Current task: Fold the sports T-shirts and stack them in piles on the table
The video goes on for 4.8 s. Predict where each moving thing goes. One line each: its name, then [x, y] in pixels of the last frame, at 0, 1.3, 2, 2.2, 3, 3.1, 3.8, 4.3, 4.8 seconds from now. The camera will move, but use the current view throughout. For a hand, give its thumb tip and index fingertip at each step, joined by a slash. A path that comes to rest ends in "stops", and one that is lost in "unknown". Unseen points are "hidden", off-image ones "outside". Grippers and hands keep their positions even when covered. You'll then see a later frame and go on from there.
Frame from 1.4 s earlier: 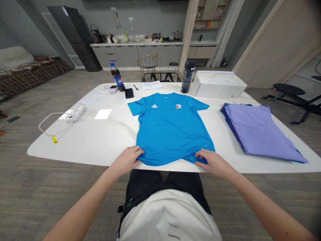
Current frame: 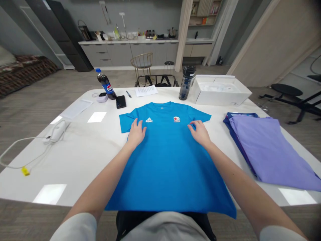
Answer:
bright blue sports T-shirt: [169, 147] [165, 145] [164, 139] [163, 139] [164, 140] [164, 139] [164, 136] [164, 141] [164, 142]
left hand: [145, 127]/[143, 121] [130, 109]/[128, 113] [138, 103]/[136, 103] [132, 105]/[129, 106] [150, 102]/[149, 100] [151, 102]/[150, 101] [137, 110]/[132, 105] [123, 112]/[119, 108] [135, 117]/[130, 112]
right hand: [189, 125]/[189, 124] [200, 108]/[201, 109] [191, 102]/[193, 103] [193, 104]/[196, 104] [176, 103]/[177, 100] [174, 102]/[175, 100] [185, 108]/[192, 107] [191, 112]/[198, 109] [191, 112]/[198, 109]

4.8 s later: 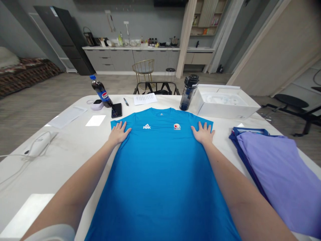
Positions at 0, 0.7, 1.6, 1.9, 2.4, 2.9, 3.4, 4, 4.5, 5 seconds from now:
bright blue sports T-shirt: [161, 159] [159, 159] [169, 154] [169, 157] [169, 149] [158, 153] [157, 152] [154, 153] [152, 159] [156, 169]
left hand: [131, 128]/[125, 122] [127, 126]/[115, 124] [178, 111]/[177, 110] [177, 112]/[177, 110] [177, 108]/[177, 107] [163, 118]/[159, 117] [159, 120]/[158, 121] [157, 122]/[157, 116] [162, 131]/[162, 124] [164, 139]/[163, 130]

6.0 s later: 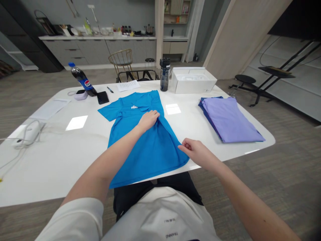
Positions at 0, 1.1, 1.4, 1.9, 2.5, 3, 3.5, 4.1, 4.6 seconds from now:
bright blue sports T-shirt: [146, 137] [138, 136] [138, 137] [137, 136] [139, 130] [145, 131] [141, 129] [136, 129] [147, 125]
left hand: [156, 118]/[158, 118] [157, 165]/[158, 163] [152, 166]/[154, 164] [151, 173]/[154, 170] [136, 124]/[137, 122] [137, 100]/[135, 101] [124, 99]/[121, 98] [104, 102]/[102, 105] [146, 88]/[146, 86]
right hand: [178, 146]/[184, 152] [167, 168]/[170, 158] [173, 163]/[169, 159] [173, 169]/[173, 167] [159, 137]/[161, 141] [157, 95]/[158, 93] [155, 94]/[158, 92] [122, 98]/[121, 99] [152, 87]/[152, 90]

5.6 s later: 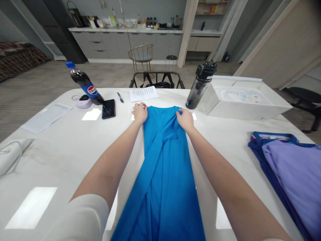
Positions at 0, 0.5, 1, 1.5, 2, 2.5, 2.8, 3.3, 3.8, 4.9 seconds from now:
bright blue sports T-shirt: [165, 161] [164, 167] [163, 177] [166, 190] [164, 201] [162, 231] [166, 209] [166, 209] [167, 214] [165, 155]
left hand: [145, 106]/[145, 106] [160, 132]/[159, 123] [156, 139]/[157, 133] [147, 197]/[145, 183] outside outside outside outside outside [153, 163]/[148, 146]
right hand: [177, 112]/[177, 112] [169, 137]/[169, 128] [171, 138]/[171, 129] [174, 151]/[174, 146] [142, 202]/[135, 197] [168, 222]/[161, 222] outside/[167, 237] outside outside [182, 156]/[186, 152]

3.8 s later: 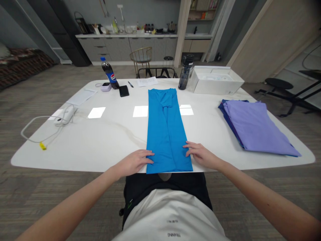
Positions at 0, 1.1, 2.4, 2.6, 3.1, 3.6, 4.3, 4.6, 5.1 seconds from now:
bright blue sports T-shirt: [166, 127] [165, 113] [170, 108] [167, 112] [167, 115] [167, 111] [167, 112] [168, 118] [170, 137]
left hand: [146, 163]/[154, 164] [157, 116]/[153, 107] [159, 85]/[157, 81] [156, 91]/[155, 88] [161, 95]/[162, 90] [165, 116]/[165, 110] [152, 128]/[157, 126] [151, 134]/[155, 136] [153, 133]/[157, 133]
right hand: [191, 154]/[186, 158] [175, 112]/[178, 112] [186, 88]/[186, 90] [181, 92]/[181, 94] [178, 97]/[180, 93] [169, 113]/[169, 108] [178, 131]/[176, 126] [183, 138]/[179, 138] [185, 128]/[184, 130]

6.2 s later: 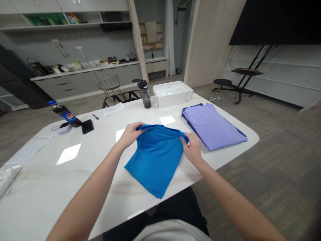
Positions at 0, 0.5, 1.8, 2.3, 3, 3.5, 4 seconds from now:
bright blue sports T-shirt: [156, 155] [229, 111] [198, 125] [128, 146] [27, 173] [36, 174] [54, 155]
stack of folded lavender and navy T-shirts: [213, 125] hidden [204, 143] [127, 169] outside outside outside
left hand: [148, 128]/[147, 128] [210, 91]/[203, 92] unknown
right hand: [182, 136]/[181, 134] [260, 74]/[258, 75] [211, 129]/[211, 124] [142, 150]/[144, 139] [46, 182]/[50, 165] [84, 168]/[82, 164] [132, 132]/[135, 133]

